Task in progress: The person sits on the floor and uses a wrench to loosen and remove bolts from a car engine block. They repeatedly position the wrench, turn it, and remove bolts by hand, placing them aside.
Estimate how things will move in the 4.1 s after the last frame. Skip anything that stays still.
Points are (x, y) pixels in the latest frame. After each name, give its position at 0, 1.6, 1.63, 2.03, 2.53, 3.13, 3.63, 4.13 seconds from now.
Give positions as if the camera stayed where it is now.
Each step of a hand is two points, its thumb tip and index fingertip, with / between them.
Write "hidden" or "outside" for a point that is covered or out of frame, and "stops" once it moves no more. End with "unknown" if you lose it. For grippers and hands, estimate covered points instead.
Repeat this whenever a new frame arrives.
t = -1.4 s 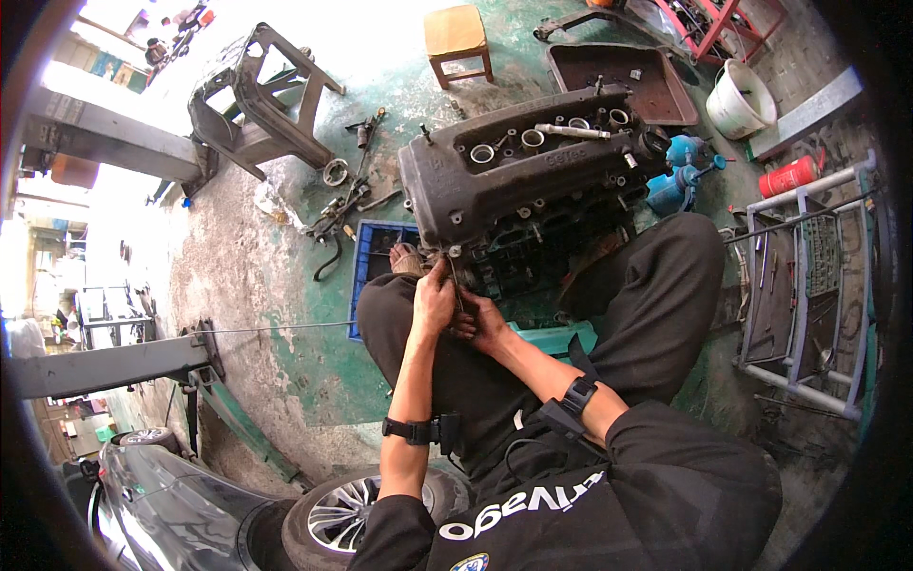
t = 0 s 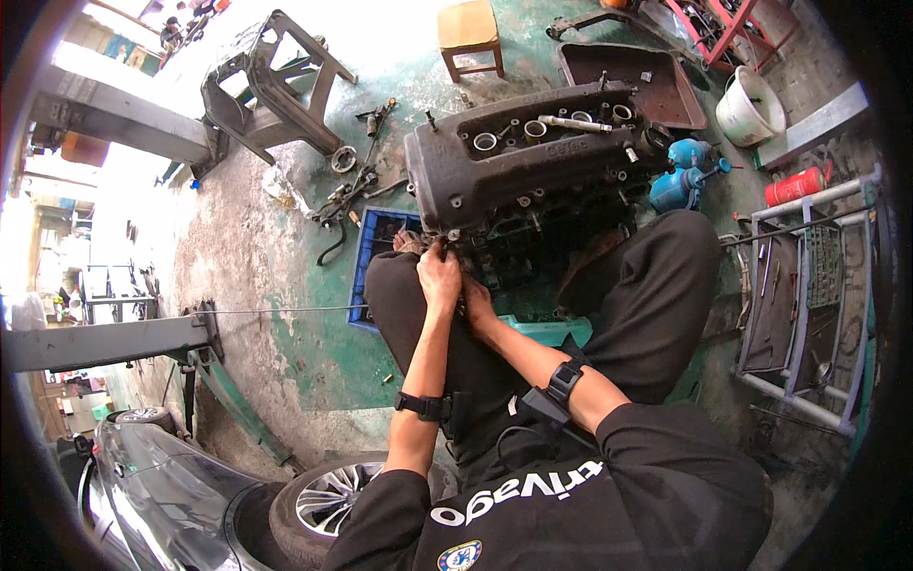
right hand: (463, 270)/(451, 274) (457, 272)/(447, 276) (457, 272)/(447, 277) (453, 270)/(447, 284) (445, 269)/(445, 281) (438, 273)/(437, 290) (471, 277)/(470, 292) (468, 275)/(461, 290)

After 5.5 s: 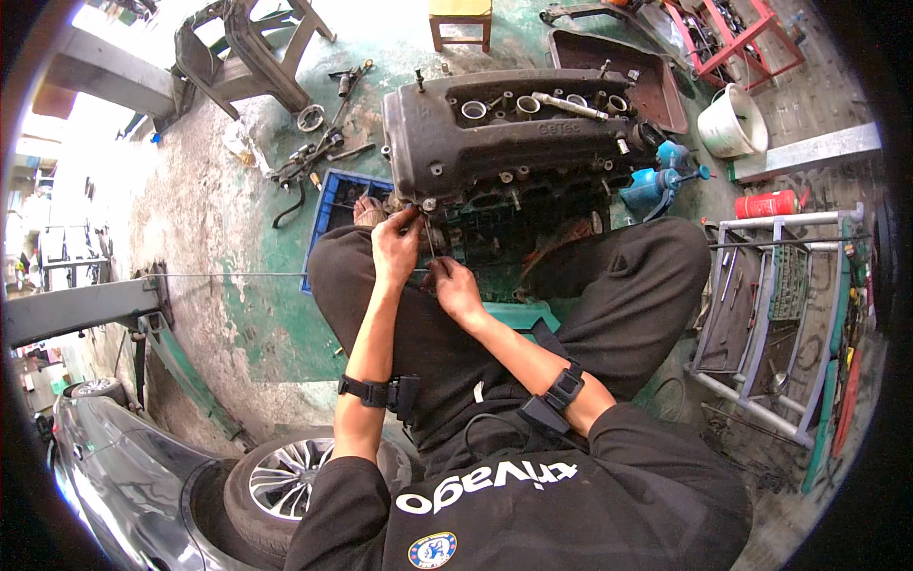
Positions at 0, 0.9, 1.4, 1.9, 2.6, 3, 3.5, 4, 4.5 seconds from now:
metal wrench: (431, 243) (418, 238) (431, 243) (428, 243) (424, 246) (423, 247) (397, 231) (404, 238) (395, 244)
right hand: (434, 261)/(434, 267) (413, 253)/(401, 267) (432, 265)/(424, 275) (426, 264)/(425, 260) (419, 268)/(422, 266) (424, 273)/(423, 271) (404, 225)/(385, 244) (397, 248)/(384, 254) (382, 254)/(367, 262)

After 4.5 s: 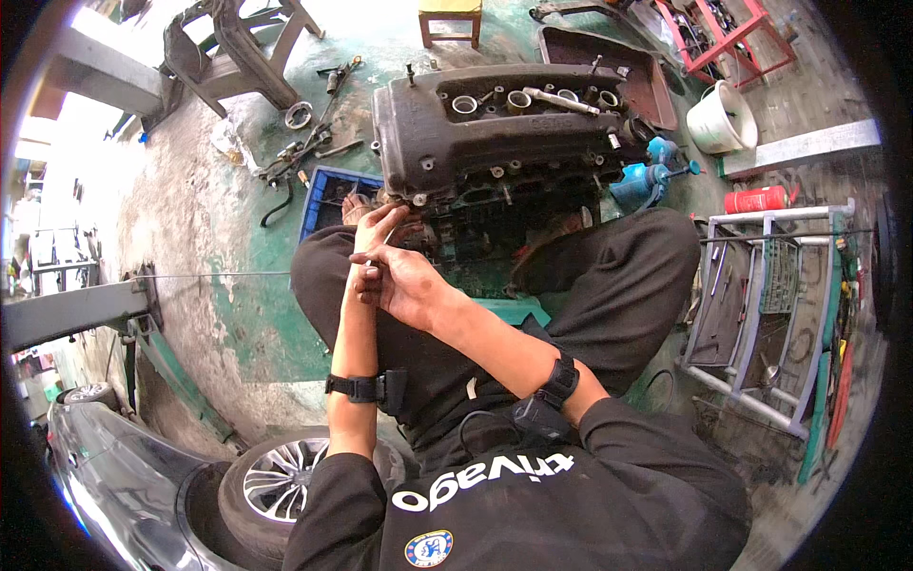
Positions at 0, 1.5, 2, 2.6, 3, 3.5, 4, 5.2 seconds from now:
metal wrench: (385, 240) (421, 241) (413, 248) (412, 232) (382, 233) (414, 254) (421, 243) (409, 244)
right hand: (372, 250)/(358, 258) (421, 261)/(419, 260) (413, 272)/(412, 274) (409, 239)/(398, 251) (354, 246)/(350, 268) (417, 301)/(416, 300) (418, 265)/(425, 270) (403, 260)/(403, 273)

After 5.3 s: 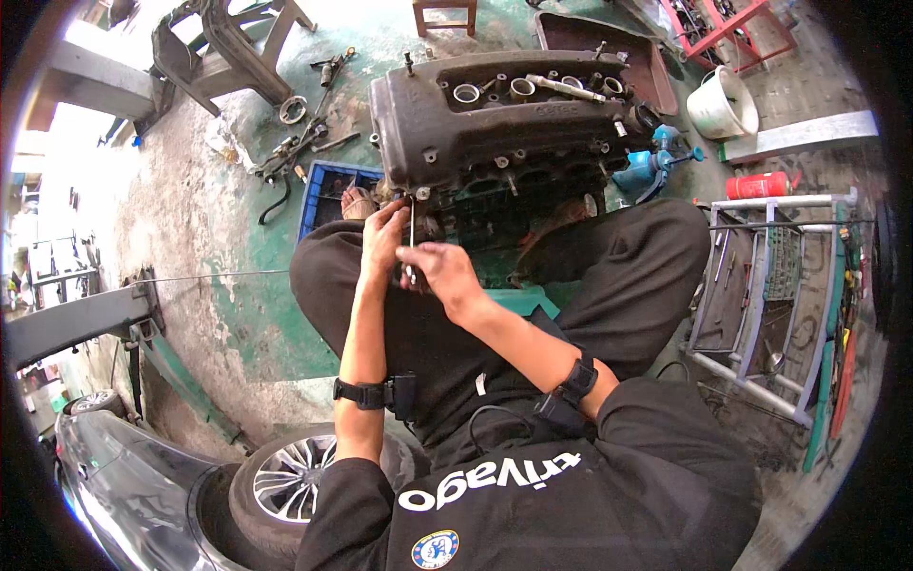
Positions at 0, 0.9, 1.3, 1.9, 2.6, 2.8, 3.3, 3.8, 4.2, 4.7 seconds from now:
metal wrench: (412, 236) (499, 258) (497, 269) (503, 261) (509, 261) stops
right hand: (405, 248)/(405, 263) (517, 281)/(535, 305) (503, 292)/(505, 310) (500, 282)/(501, 301) (502, 281)/(503, 299) (503, 280)/(504, 299) (503, 279)/(503, 295) stops

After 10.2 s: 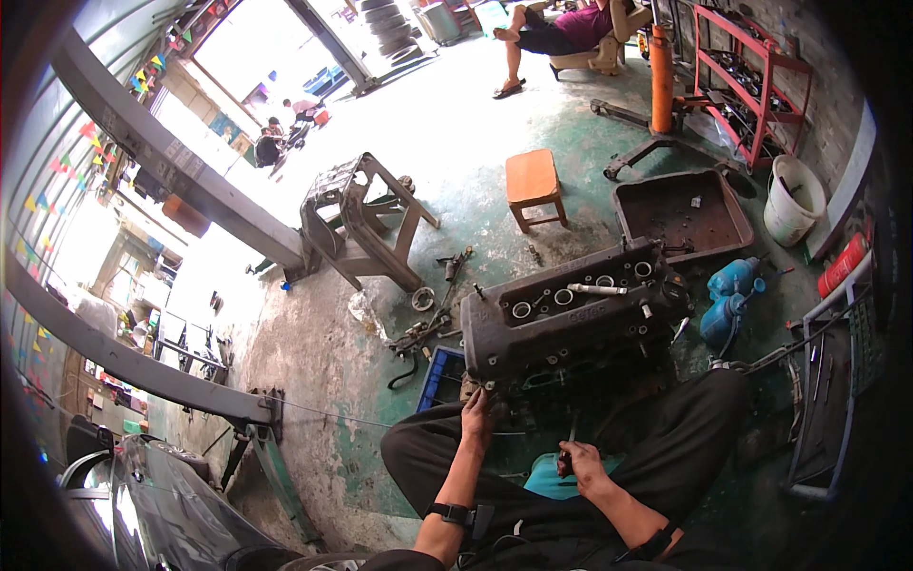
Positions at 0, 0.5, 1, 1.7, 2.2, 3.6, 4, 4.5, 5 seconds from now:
small dark bolt: hidden hidden hidden hidden hidden (480, 389) (504, 348) (497, 325) hidden
left hand: (483, 390)/(489, 384) (484, 390)/(492, 386) (482, 389)/(489, 383) (483, 389)/(487, 384) (482, 388)/(486, 380) (483, 394)/(484, 389) (509, 353)/(504, 342) (511, 323)/(511, 313) (503, 328)/(504, 318)

